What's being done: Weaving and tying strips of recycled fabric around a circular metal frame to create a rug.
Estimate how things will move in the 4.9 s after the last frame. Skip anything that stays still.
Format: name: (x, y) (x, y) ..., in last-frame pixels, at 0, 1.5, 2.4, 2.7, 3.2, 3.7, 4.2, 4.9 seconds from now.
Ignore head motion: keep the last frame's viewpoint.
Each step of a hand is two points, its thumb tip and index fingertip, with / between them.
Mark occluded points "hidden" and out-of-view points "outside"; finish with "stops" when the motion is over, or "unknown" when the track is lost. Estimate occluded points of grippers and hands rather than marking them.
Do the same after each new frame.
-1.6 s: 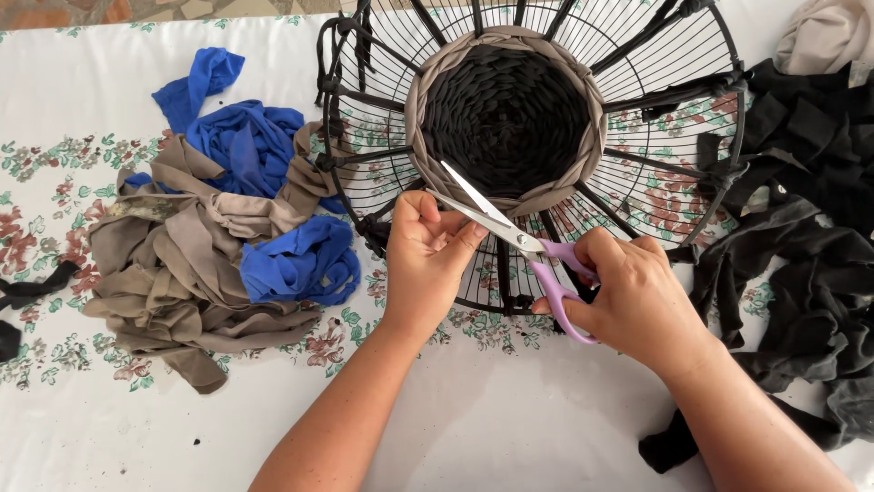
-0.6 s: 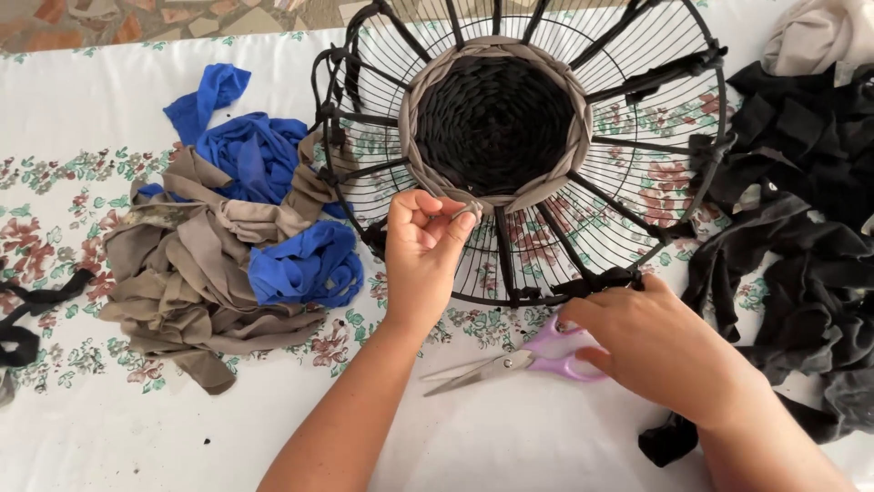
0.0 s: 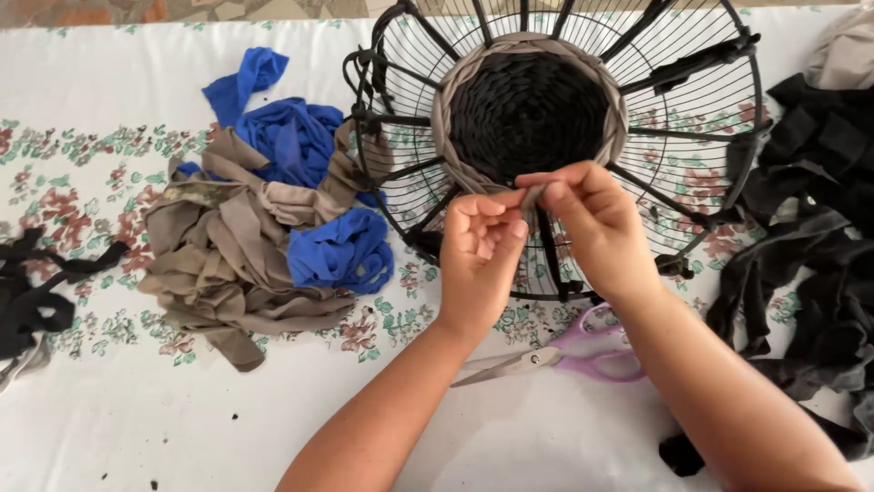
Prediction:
long taupe fabric strip: (341, 184) (538, 213) (618, 290) (569, 291) (576, 286) (659, 280) (681, 274) (648, 294)
left hand: (521, 228)/(499, 212) (526, 247)/(513, 245) (629, 349)/(655, 330) (568, 399)/(554, 386) (560, 373)/(542, 351) (484, 285)/(490, 250) (506, 300)/(502, 278) (533, 341)/(525, 317)
right hand: (544, 196)/(532, 190) (569, 192)/(555, 169) (569, 182)/(563, 199) (576, 178)/(568, 164) (572, 365)/(548, 302) (730, 278)/(775, 241) (826, 231)/(794, 248) (580, 332)/(570, 293)

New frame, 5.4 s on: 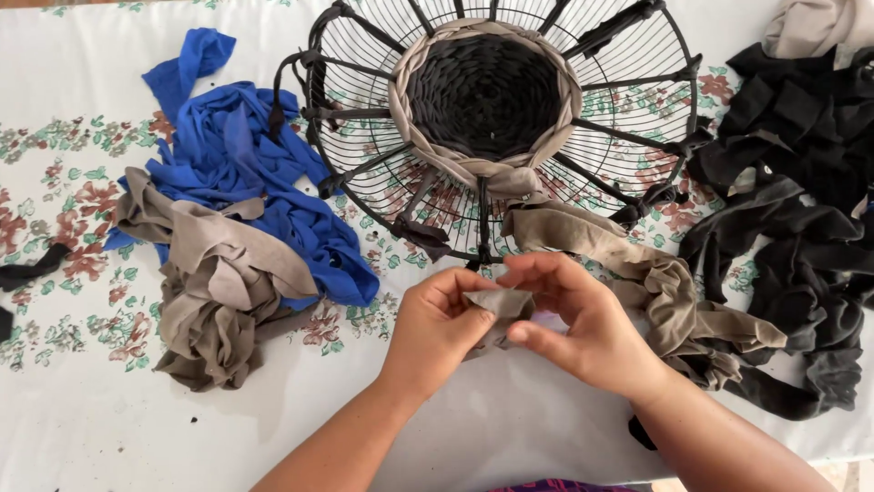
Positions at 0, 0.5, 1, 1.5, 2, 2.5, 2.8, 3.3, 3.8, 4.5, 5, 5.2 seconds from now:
purple-handled scissors: (541, 328) (541, 328) (541, 328) (541, 328) (541, 328) (541, 328) (509, 321) (501, 323) (507, 367) (494, 283) stops
long taupe fabric strip: (635, 273) (641, 276) (644, 278) (645, 278) (647, 279) (616, 254) (626, 261) (636, 263) (619, 258) stops
left hand: (494, 309)/(495, 301) (504, 304)/(505, 294) (517, 311)/(515, 280) (507, 301)/(521, 298) (502, 300)/(516, 291) (508, 335)/(511, 335) (466, 304)/(466, 301) (449, 307)/(451, 303) (425, 296)/(428, 289) (431, 273)/(432, 249) (446, 275)/(445, 260) (447, 277)/(447, 266)
right hand: (509, 311)/(504, 259) (531, 303)/(537, 297) (546, 302)/(526, 289) (532, 307)/(536, 295) (531, 313)/(525, 303) (580, 327)/(557, 296) (566, 333)/(560, 319) (557, 329)/(522, 274) (562, 350)/(545, 320) (508, 356)/(533, 287) (501, 351)/(528, 293) (502, 354)/(528, 294)

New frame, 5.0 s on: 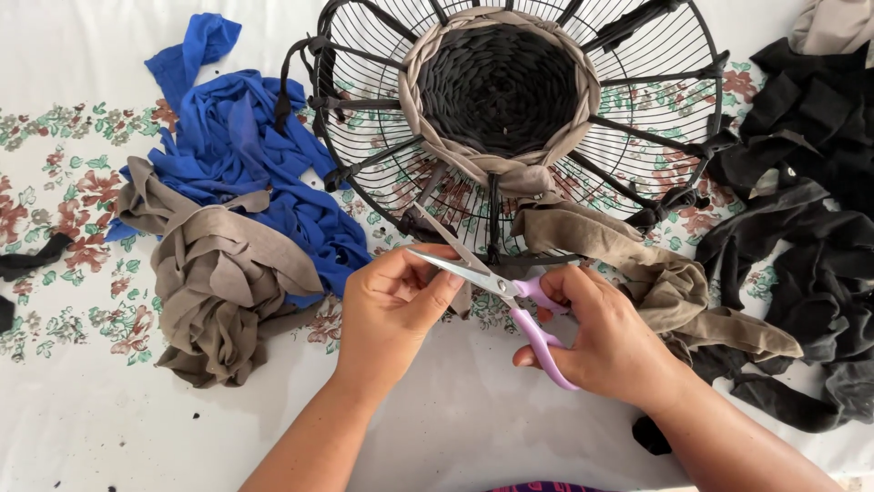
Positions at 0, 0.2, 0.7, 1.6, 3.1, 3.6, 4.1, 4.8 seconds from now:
purple-handled scissors: (505, 288) (506, 291) (509, 292) (492, 391) stops
round wire frame with woven center: (498, 93) (498, 93) (498, 93) (498, 93) (498, 96) (477, 113) (473, 104) (464, 107)
long taupe fabric strip: (635, 267) (636, 268) (636, 269) (559, 267) (624, 305) (609, 306) (603, 303) (600, 305)
left hand: (457, 277)/(456, 262) (458, 280)/(458, 269) (461, 274)/(462, 264) (431, 253)/(430, 239) (520, 223)/(531, 197) (503, 256)/(502, 226) (487, 206)/(496, 204) (480, 207)/(480, 203)
right hand: (512, 357)/(540, 297) (512, 360)/(541, 298) (509, 347)/(555, 318) (586, 269)/(581, 229) (554, 213)/(544, 198) (522, 222)/(528, 224) (525, 205)/(524, 198) (527, 199)/(532, 200)

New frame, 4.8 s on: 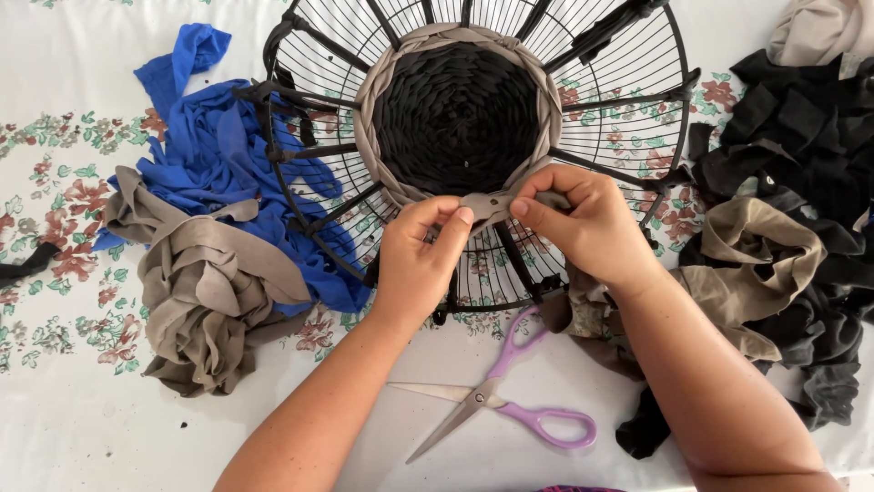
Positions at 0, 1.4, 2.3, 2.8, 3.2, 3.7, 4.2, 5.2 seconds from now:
round wire frame with woven center: (457, 118) (457, 118) (457, 118) (441, 117) (438, 118) (438, 118) (438, 118) (459, 129)
long taupe fabric strip: (590, 312) (586, 310) (569, 279) (551, 261) (531, 258) (538, 274) (538, 262) (534, 290)
left hand: (470, 216)/(470, 211) (482, 215)/(491, 210) (463, 209)/(461, 203) (452, 199)/(451, 190) (477, 221)/(476, 215) (494, 234)/(489, 227) (498, 235)/(498, 225) (517, 278)/(524, 271)
right hand: (516, 208)/(521, 209) (498, 217)/(494, 187) (506, 173)/(498, 164) (512, 100)/(512, 97) (507, 200)/(492, 186) (514, 239)/(510, 228) (620, 143)/(618, 142) (532, 283)/(521, 233)

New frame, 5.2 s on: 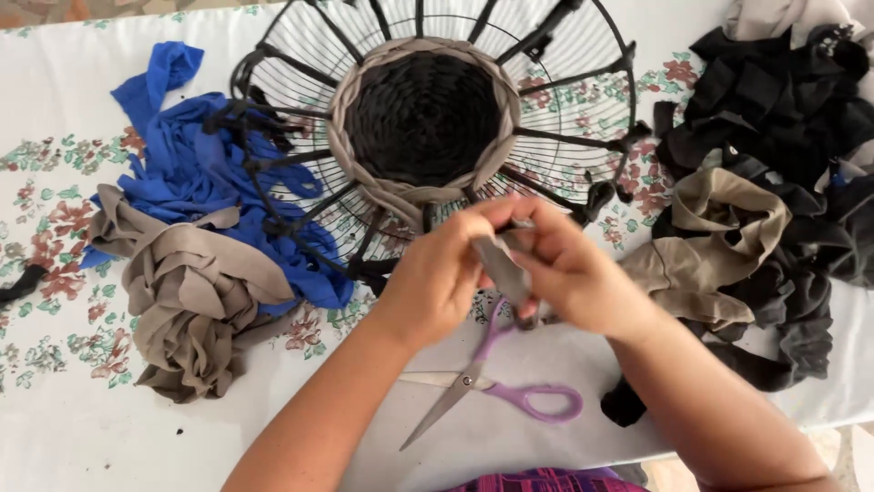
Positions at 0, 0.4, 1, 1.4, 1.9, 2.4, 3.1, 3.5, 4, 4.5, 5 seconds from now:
round wire frame with woven center: (425, 120) (430, 121) (422, 121) (430, 121) (430, 123) (435, 132) (437, 132) (424, 130) (433, 131) (418, 139) (414, 137)
long taupe fabric strip: (508, 268) (515, 163) (471, 216) (478, 197) (473, 193) (490, 220) (478, 218) (453, 195) (470, 216) (511, 241) (500, 242)
left hand: (487, 255)/(495, 249) (327, 185)/(347, 181) (342, 181)/(366, 178) (375, 188)/(378, 153) (315, 175)/(342, 175) (488, 231)/(507, 213) (457, 222)/(471, 159) (312, 176)/(338, 181) (352, 167)/(369, 159) (510, 233)/(519, 218) (493, 224)/(480, 206)
right hand: (509, 263)/(495, 216) (761, 132)/(784, 99) (645, 197)/(619, 167) (671, 172)/(665, 154) (744, 161)/(730, 146) (516, 261)/(493, 233) (526, 256)/(504, 239) (720, 154)/(727, 142) (713, 170)/(708, 170) (551, 236)/(556, 207) (511, 246)/(511, 218)

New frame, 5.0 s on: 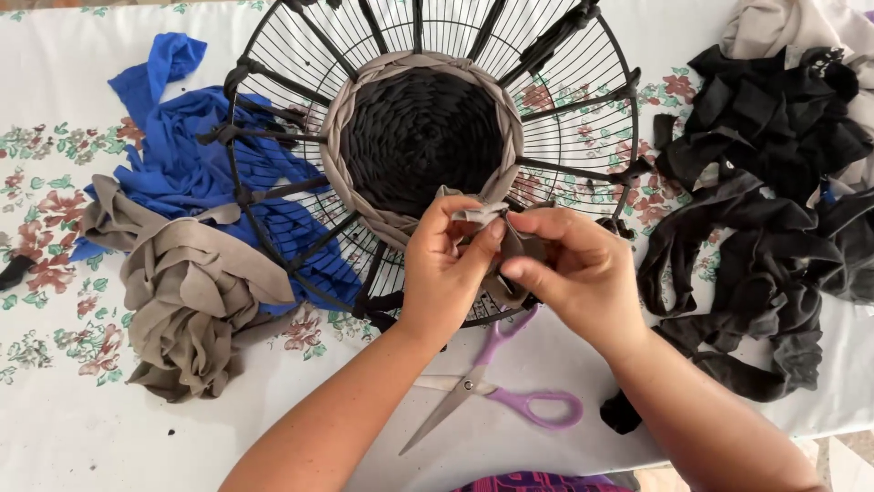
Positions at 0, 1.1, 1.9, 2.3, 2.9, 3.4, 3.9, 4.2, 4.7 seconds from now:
long taupe fabric strip: (505, 249) (521, 246) (514, 260) (525, 259) (525, 257) (523, 251) (521, 244) (520, 227) (510, 217)
left hand: (499, 231)/(487, 212) (504, 228)/(509, 218) (517, 246)/(507, 238) (516, 241)/(514, 248) (520, 249)/(513, 237) (508, 246)/(498, 240) (522, 252)/(516, 210) (508, 248)/(514, 261) (493, 239)/(496, 268)
right hand: (517, 253)/(517, 225) (558, 221)/(543, 194) (536, 249)/(531, 232) (548, 248)/(561, 223) (545, 243)/(555, 225) (539, 237)/(557, 187) (520, 248)/(519, 233) (617, 139)/(603, 153) (546, 212)/(529, 171)

